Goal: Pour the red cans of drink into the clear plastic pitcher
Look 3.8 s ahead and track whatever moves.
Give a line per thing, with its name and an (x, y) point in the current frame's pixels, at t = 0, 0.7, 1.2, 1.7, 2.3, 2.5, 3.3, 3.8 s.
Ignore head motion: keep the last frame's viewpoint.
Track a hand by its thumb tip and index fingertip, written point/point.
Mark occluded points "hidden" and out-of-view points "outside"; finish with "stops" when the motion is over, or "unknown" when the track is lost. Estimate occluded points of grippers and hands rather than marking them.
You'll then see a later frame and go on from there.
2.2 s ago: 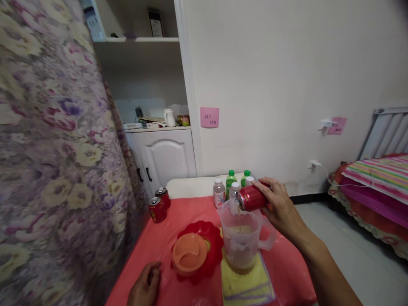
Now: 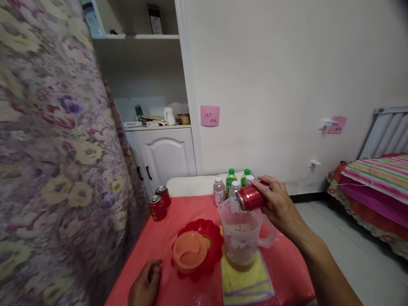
red drink can: (252, 197) (252, 198) (252, 198) (253, 198) (256, 190) (255, 188) (252, 190) (247, 194)
right hand: (263, 198)/(251, 182) (263, 198)/(251, 183) (265, 198)/(251, 184) (267, 199)/(253, 184) (268, 191)/(255, 176) (268, 188)/(254, 174) (263, 193)/(249, 177) (259, 194)/(242, 182)

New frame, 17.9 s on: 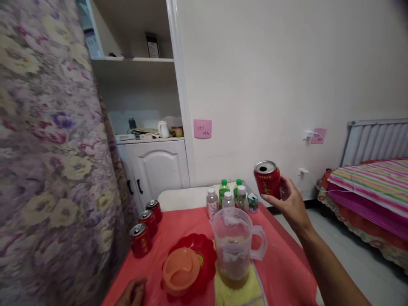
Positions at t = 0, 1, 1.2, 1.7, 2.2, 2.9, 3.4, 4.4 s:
red drink can: (268, 182) (249, 197) (248, 198) (245, 202) stops
right hand: (263, 193)/(272, 175) (259, 206)/(252, 184) (258, 206)/(249, 185) (256, 207)/(245, 189) stops

